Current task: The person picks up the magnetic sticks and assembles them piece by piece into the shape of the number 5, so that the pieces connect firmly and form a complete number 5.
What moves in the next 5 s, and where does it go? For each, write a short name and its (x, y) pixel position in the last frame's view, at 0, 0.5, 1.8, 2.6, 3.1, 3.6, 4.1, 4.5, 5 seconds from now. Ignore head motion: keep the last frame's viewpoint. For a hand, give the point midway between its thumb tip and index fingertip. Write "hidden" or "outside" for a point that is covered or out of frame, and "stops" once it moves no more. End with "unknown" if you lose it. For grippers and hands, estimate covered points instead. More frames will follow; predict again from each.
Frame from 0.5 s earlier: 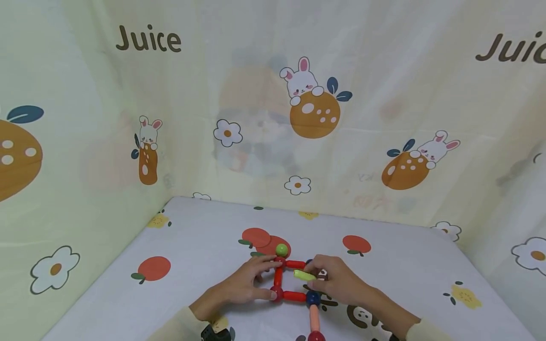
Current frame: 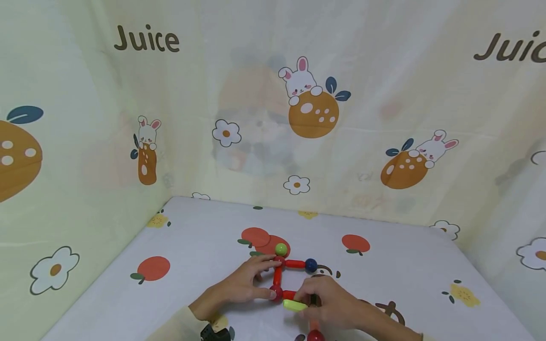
light green magnetic stick: (295, 305) (293, 329) (292, 336) stops
green magnetic ball: (281, 249) (281, 249) (281, 249) (281, 249) (281, 249) (282, 249) (280, 249) (270, 249) (262, 266)
left hand: (288, 273) (288, 273) (288, 274) (288, 265) (288, 246) (293, 242) (293, 245) (282, 244) (274, 261)
right hand: (303, 304) (301, 328) (301, 332) (313, 310) (316, 308) unknown

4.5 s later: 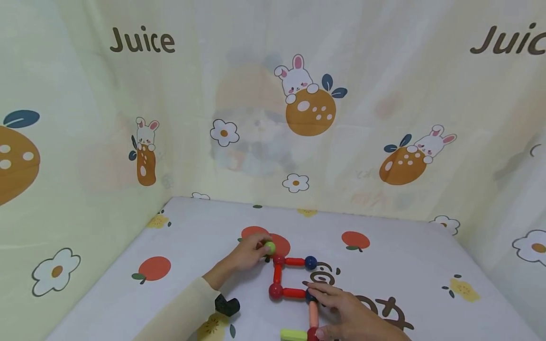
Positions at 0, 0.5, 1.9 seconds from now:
green magnetic ball: (270, 247) (262, 264) (273, 329)
left hand: (281, 242) (274, 259) (284, 321)

